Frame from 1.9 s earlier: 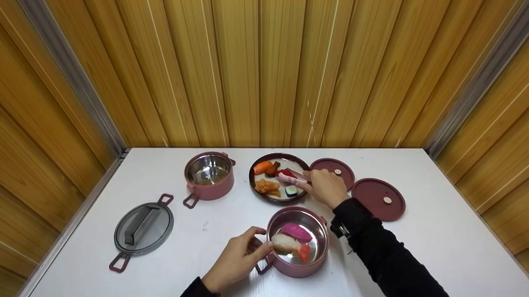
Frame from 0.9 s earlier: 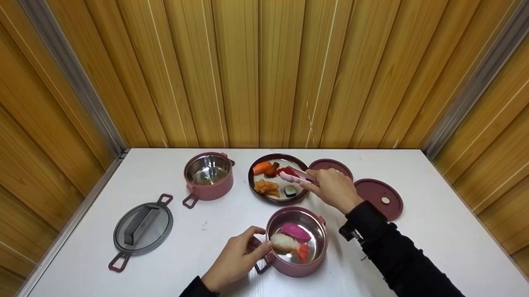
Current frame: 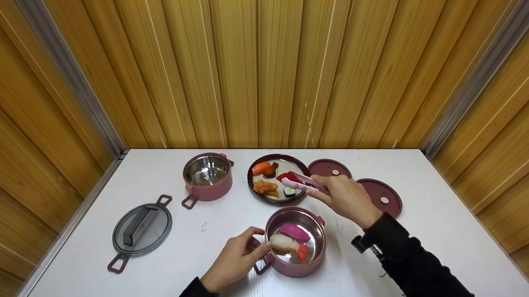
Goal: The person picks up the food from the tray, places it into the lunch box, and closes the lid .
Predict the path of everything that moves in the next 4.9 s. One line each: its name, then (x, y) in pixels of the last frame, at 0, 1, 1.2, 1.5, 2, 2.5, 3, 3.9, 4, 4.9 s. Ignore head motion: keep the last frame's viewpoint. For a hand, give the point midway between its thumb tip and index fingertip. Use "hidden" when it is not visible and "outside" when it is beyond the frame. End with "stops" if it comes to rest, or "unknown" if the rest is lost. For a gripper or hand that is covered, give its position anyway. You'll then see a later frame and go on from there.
pink tongs: (302, 183) (309, 193) (311, 193) (313, 197) (315, 205) (316, 212) (315, 221) (312, 242) (312, 243) (312, 251)
red tuna sushi: (288, 178) (294, 188) (294, 189) (296, 192) (298, 201) (299, 208) (298, 219) (295, 244) (295, 245) (295, 253)
right hand: (312, 189) (322, 198) (324, 200) (326, 203) (326, 210) (326, 216) (325, 224) (321, 246) (321, 247) (321, 255)

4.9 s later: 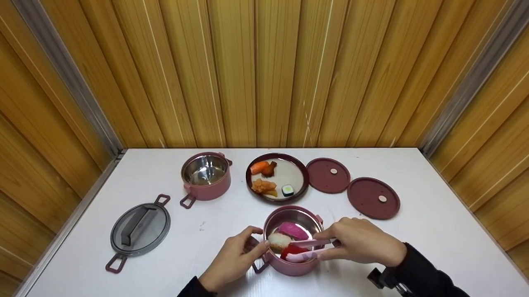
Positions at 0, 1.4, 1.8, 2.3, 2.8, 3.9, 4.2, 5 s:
pink tongs: (310, 250) (309, 250) (308, 249) (309, 249) (307, 246) (297, 196) (291, 187) (284, 179)
left hand: (273, 242) (273, 241) (273, 241) (273, 241) (273, 242) (272, 236) (270, 231) (271, 228)
right hand: (319, 253) (316, 254) (316, 253) (317, 253) (317, 251) (307, 200) (301, 193) (293, 184)

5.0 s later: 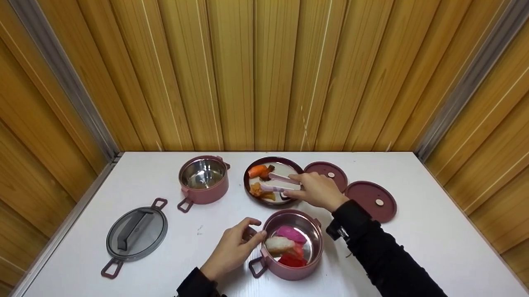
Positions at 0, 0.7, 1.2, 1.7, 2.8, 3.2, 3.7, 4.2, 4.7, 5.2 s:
pink tongs: (282, 183) (293, 181) (298, 186) (298, 190) (299, 194) (301, 191) (305, 192) (310, 199) (316, 214) (318, 230)
maki sushi roll: (285, 196) (285, 196) (285, 196) (285, 196) (286, 194) (287, 191) (291, 190) (294, 198) (299, 213) (302, 233)
right hand: (291, 188) (303, 185) (306, 190) (306, 195) (306, 198) (310, 196) (314, 196) (319, 202) (326, 217) (327, 234)

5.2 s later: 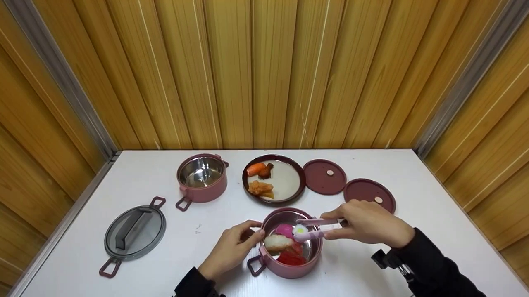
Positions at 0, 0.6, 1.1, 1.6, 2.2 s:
pink tongs: (317, 229) (317, 237) (315, 234) (306, 219) (294, 198)
maki sushi roll: (300, 231) (303, 241) (306, 248) stops
left hand: (270, 232) (270, 233) (270, 233) (270, 233) (259, 217)
right hand: (325, 232) (324, 241) (323, 237) (315, 222) (304, 202)

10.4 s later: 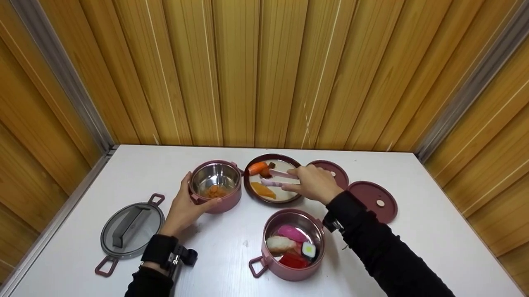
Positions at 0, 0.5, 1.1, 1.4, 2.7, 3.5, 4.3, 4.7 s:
pink tongs: (279, 179) (278, 188) (278, 190) (279, 191) (280, 191) (276, 190) (276, 185) (274, 181)
yellow potato wedge: (261, 189) (261, 189) (261, 189) (261, 189) (263, 189) (263, 187) (262, 183) (260, 178)
right hand: (289, 183) (287, 191) (286, 193) (287, 194) (291, 199) (287, 198) (286, 194) (286, 191)

